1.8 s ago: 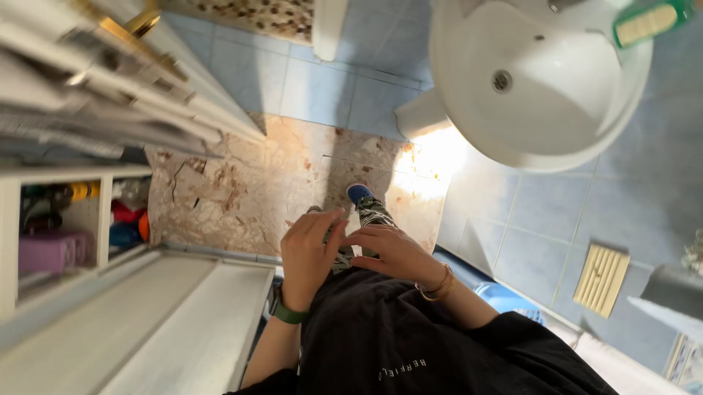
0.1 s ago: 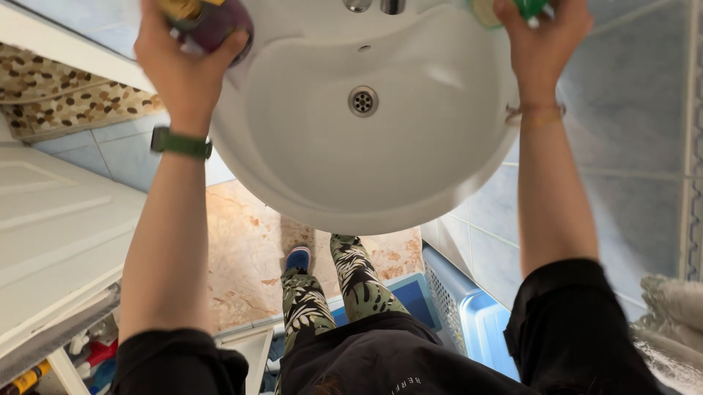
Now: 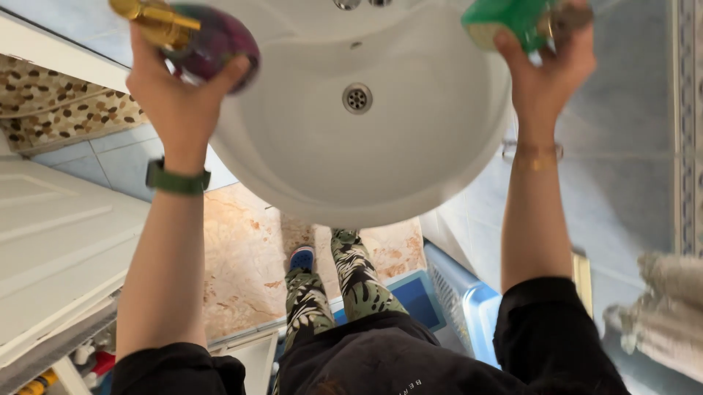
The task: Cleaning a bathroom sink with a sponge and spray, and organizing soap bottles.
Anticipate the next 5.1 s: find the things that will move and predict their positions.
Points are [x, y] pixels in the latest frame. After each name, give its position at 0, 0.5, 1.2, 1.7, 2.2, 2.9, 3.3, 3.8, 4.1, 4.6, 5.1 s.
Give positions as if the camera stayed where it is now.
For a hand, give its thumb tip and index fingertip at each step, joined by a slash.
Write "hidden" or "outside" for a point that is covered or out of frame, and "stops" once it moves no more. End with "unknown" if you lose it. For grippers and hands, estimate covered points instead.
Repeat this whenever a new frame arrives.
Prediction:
purple soap dispenser with gold pump: [207, 42] [399, 322] outside [560, 365] [552, 349] [545, 345] [545, 345] hidden hidden hidden hidden
green soap dispenser: [511, 22] outside outside outside [568, 382] [549, 376] [549, 376] hidden hidden hidden hidden
left hand: [244, 61]/[170, 11] [407, 360]/[402, 312] outside [559, 377]/[579, 368] [549, 359]/[571, 348] outside/[529, 375] outside outside outside outside outside
right hand: [496, 35]/[553, 1] [470, 369]/[505, 363] outside [565, 390]/outside [553, 373]/[573, 385] outside outside/[455, 388] outside outside outside outside

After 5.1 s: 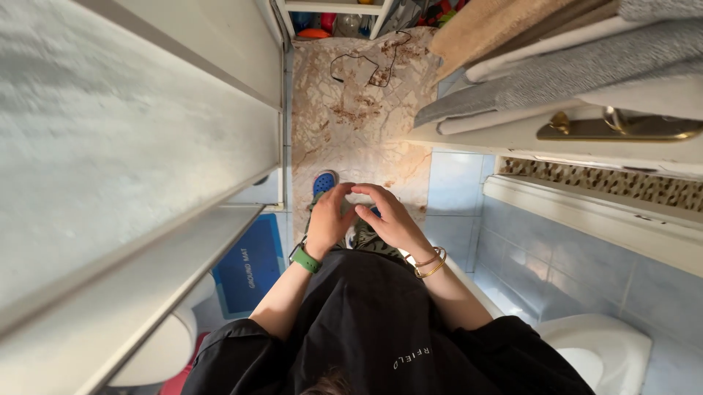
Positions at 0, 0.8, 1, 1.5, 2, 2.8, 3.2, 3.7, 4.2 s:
orange sponge: [313, 34] [313, 34] [313, 34] [313, 34] [313, 40] [339, 76] [342, 76] [340, 81] [340, 92]
blue spray bottle: [303, 20] [303, 20] [303, 20] [303, 20] [303, 20] [303, 20] [309, 24] [315, 30] [323, 54]
left hand: [357, 207]/[352, 185] [343, 118]/[341, 103] [346, 103]/[344, 95] [314, 48]/[316, 42] [313, 41]/[315, 35] [315, 18]/[294, 9] unknown
right hand: [357, 209]/[354, 188] [342, 117]/[340, 106] [346, 101]/[344, 92] [345, 82]/[344, 75] [345, 79]/[345, 72] [338, 80]/[340, 69] [342, 82]/[341, 70] [340, 87]/[339, 75] [343, 99]/[341, 89]

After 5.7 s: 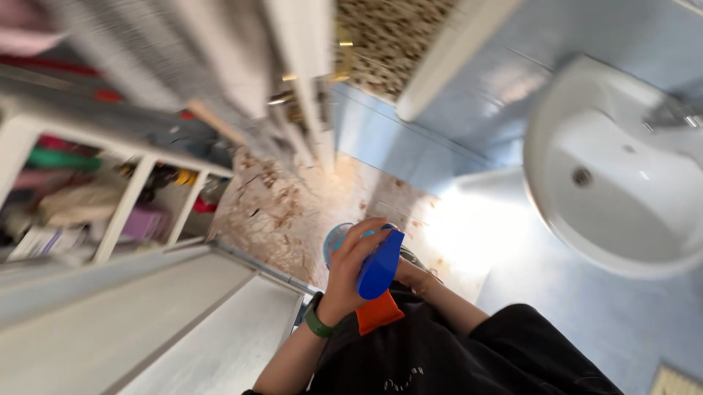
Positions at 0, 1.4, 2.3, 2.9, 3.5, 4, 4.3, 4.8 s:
orange sponge: [378, 312] [541, 221] [566, 256] [558, 249] [536, 286] [537, 382] outside outside
blue spray bottle: [357, 252] [557, 103] [641, 160] [603, 141] [637, 203] [634, 367] outside outside
left hand: [390, 259]/[384, 226] [629, 93]/[615, 93] outside [668, 163]/[660, 152] [699, 239]/outside outside outside outside
right hand: [368, 268]/[359, 255] [548, 220]/[552, 217] [572, 256]/[577, 252] [561, 248]/[568, 244] [539, 284]/[548, 283] [555, 391]/[544, 390] outside outside

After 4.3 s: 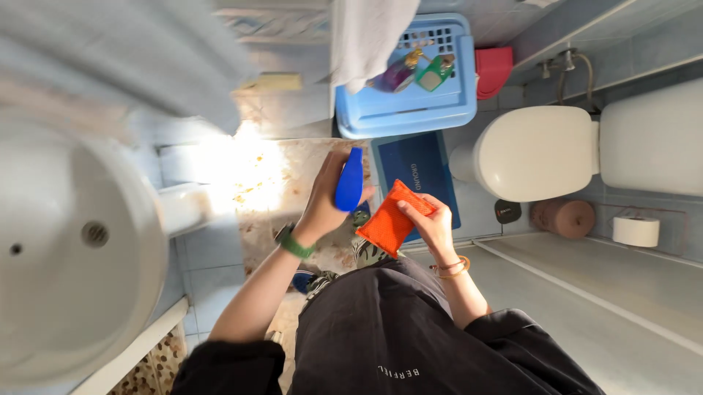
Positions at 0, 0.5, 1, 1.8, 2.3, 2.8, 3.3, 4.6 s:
orange sponge: [393, 219] [437, 183] [437, 173] [262, 233] [21, 383] outside outside outside
blue spray bottle: [348, 184] [383, 69] [374, 50] [370, 85] stops
left hand: [374, 186]/[359, 158] [416, 67]/[392, 40] [402, 49]/[383, 37] [242, 248]/[271, 220] [47, 383]/[2, 390] [6, 329]/outside [10, 339]/outside [8, 354]/outside
right hand: [401, 203]/[404, 196] [450, 171]/[449, 167] [447, 163]/[446, 159] [263, 216]/[263, 196] [108, 351]/[89, 341] [133, 333]/[116, 327] [133, 328]/[115, 324] [130, 325]/[114, 320]

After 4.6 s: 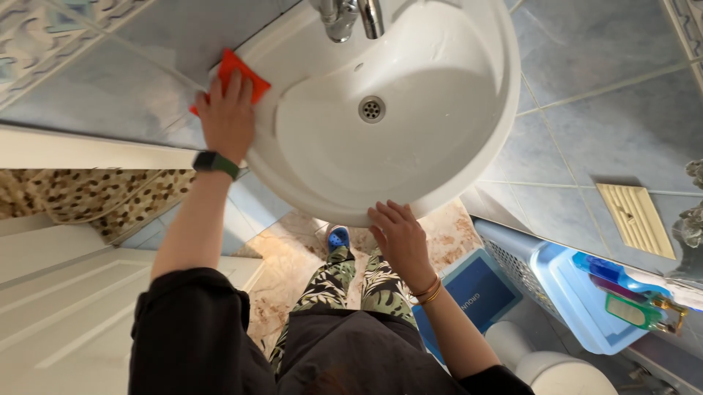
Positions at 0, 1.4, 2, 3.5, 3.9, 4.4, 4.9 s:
orange sponge: [233, 86] [310, 170] [324, 153] [367, 208] [289, 179] [299, 133] [324, 156]
left hand: [250, 106]/[244, 81] [329, 183]/[318, 175] [337, 164]/[334, 147] [364, 222]/[375, 211] [315, 180]/[307, 174] [321, 146]/[309, 131] [355, 166]/[339, 152]
right hand: [373, 227]/[371, 210] [373, 232]/[375, 215] [474, 218]/[482, 207] [483, 197]/[496, 174] [453, 205]/[470, 175] stops

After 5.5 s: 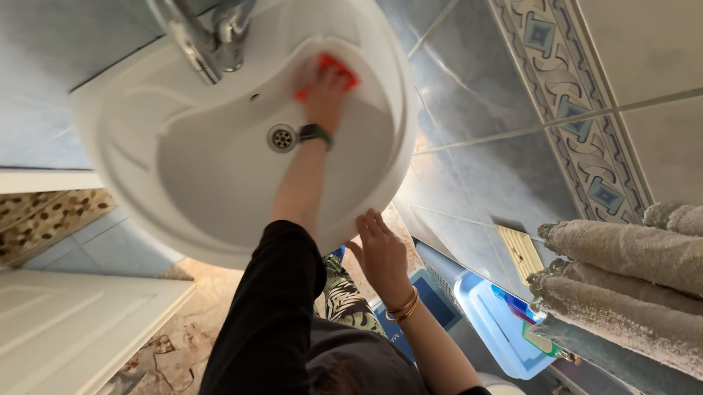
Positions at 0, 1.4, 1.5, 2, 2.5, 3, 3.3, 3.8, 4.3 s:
orange sponge: [328, 78] [260, 142] [269, 152] [270, 151] [277, 137] [273, 130] [270, 155] [280, 150] [291, 146]
left hand: [339, 88]/[345, 76] [272, 154]/[276, 135] [277, 160]/[278, 146] [276, 159]/[290, 145] [286, 151]/[295, 132] [285, 148]/[285, 129] [279, 160]/[273, 148] [282, 159]/[285, 141] [300, 144]/[290, 131]

